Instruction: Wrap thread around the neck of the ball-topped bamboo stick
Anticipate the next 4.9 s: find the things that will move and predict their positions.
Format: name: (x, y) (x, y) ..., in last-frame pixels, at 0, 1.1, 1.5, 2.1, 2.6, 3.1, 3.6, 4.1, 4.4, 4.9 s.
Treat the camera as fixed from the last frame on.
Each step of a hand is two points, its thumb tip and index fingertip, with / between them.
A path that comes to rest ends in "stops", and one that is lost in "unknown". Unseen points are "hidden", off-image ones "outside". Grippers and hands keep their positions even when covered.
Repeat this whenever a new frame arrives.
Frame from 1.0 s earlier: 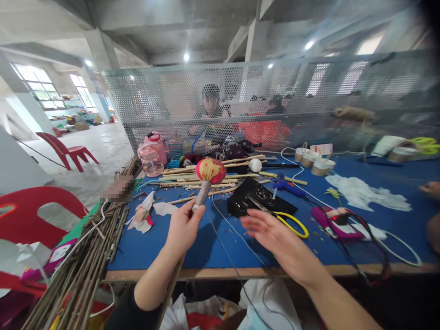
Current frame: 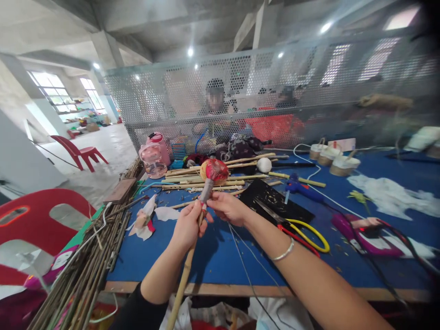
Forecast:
ball-topped bamboo stick: (192, 246) (200, 233) (196, 244) (197, 236) (197, 240) (196, 227) (197, 242) (189, 243) (192, 239) (194, 245)
thin grey thread: (240, 255) (246, 246) (245, 248) (244, 248) (242, 244) (239, 239) (241, 245) (246, 244) (245, 247) (247, 250)
left hand: (202, 196)/(207, 214) (214, 198)/(214, 203) (218, 204)/(213, 202) (214, 199)/(213, 201) (218, 206)/(213, 205) (209, 196)/(207, 201) (218, 206)/(214, 203) (214, 204)/(211, 200) (215, 202)/(212, 201) (218, 206)/(212, 202)
right hand: (206, 201)/(203, 200) (218, 196)/(216, 196) (213, 196)/(215, 199) (215, 196)/(215, 197) (210, 196)/(213, 202) (210, 192)/(212, 198) (209, 198)/(213, 202) (214, 197)/(222, 202) (216, 196)/(221, 198) (212, 198)/(213, 201)

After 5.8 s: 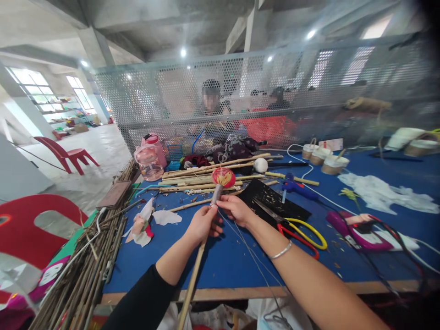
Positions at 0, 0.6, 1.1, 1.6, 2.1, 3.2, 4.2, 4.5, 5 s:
ball-topped bamboo stick: (203, 246) (192, 244) (204, 246) (196, 243) (196, 243) (194, 244) (197, 248) (193, 245) (202, 243)
left hand: (219, 205)/(218, 209) (212, 202)/(207, 202) (220, 207)/(218, 209) (214, 199)/(208, 201) (212, 198)/(207, 201) (214, 200)/(208, 201) (218, 206)/(211, 204) (213, 200)/(206, 200) (216, 202)/(221, 211)

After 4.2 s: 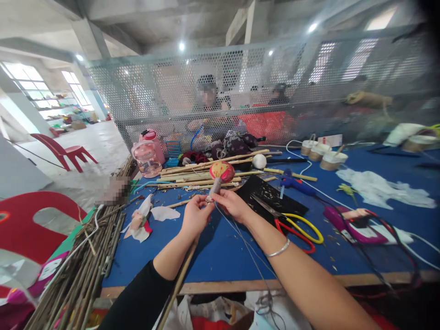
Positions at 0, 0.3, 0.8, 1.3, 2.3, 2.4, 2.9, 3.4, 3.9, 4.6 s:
left hand: (216, 202)/(209, 200) (210, 196)/(204, 196) (214, 198)/(219, 207) (214, 204)/(211, 204) (217, 204)/(213, 202) (217, 208)/(212, 201) (212, 199)/(206, 197) (214, 198)/(218, 207) (217, 205)/(210, 203) (218, 201)/(216, 209)

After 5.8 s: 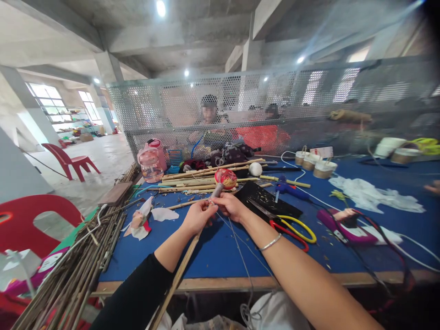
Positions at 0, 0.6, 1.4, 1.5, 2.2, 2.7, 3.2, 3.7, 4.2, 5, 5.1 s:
left hand: (218, 205)/(214, 207) (211, 198)/(205, 204) (212, 202)/(207, 201) (211, 201)/(206, 200) (214, 198)/(215, 203) (211, 200)/(207, 200) (211, 197)/(214, 204) (211, 203)/(207, 203) (210, 197)/(204, 198) stops
right hand: (211, 199)/(214, 202) (211, 195)/(218, 197) (209, 196)/(212, 201) (209, 199)/(212, 202) (212, 197)/(215, 199) (210, 195)/(214, 199) (212, 196)/(211, 197) (208, 196)/(211, 201) (211, 195)/(216, 198) (216, 192)/(220, 194) (216, 192)/(220, 194)

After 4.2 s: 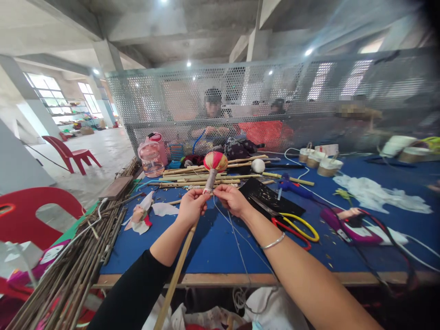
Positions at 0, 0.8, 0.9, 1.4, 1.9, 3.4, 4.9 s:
ball-topped bamboo stick: (190, 237) (189, 240) (188, 240) (188, 241) (202, 237) (198, 230) (191, 227)
thin grey thread: (238, 245) (237, 245) (237, 245) (237, 245) (238, 243) (236, 239) (235, 234)
left hand: (212, 193)/(205, 194) (214, 196)/(208, 196) (214, 195)/(208, 195) (212, 194)/(206, 194) (214, 195)/(213, 202) (216, 197)/(213, 196) (213, 190)/(211, 193)

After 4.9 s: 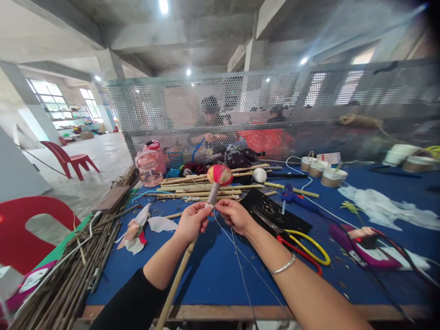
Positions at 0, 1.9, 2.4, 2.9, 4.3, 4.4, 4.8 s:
ball-topped bamboo stick: (190, 247) (181, 252) (164, 245) (162, 240) (166, 239) (166, 239) (193, 244)
thin grey thread: (238, 257) (244, 267) (230, 267) (205, 262) (196, 251) (197, 254) (243, 259)
left hand: (213, 206)/(212, 207) (204, 201)/(199, 204) (183, 193)/(179, 194) (179, 191)/(174, 193) (181, 193)/(177, 194) (183, 193)/(179, 195) (208, 209)/(211, 201)
right hand: (214, 206)/(218, 208) (210, 215)/(217, 220) unknown

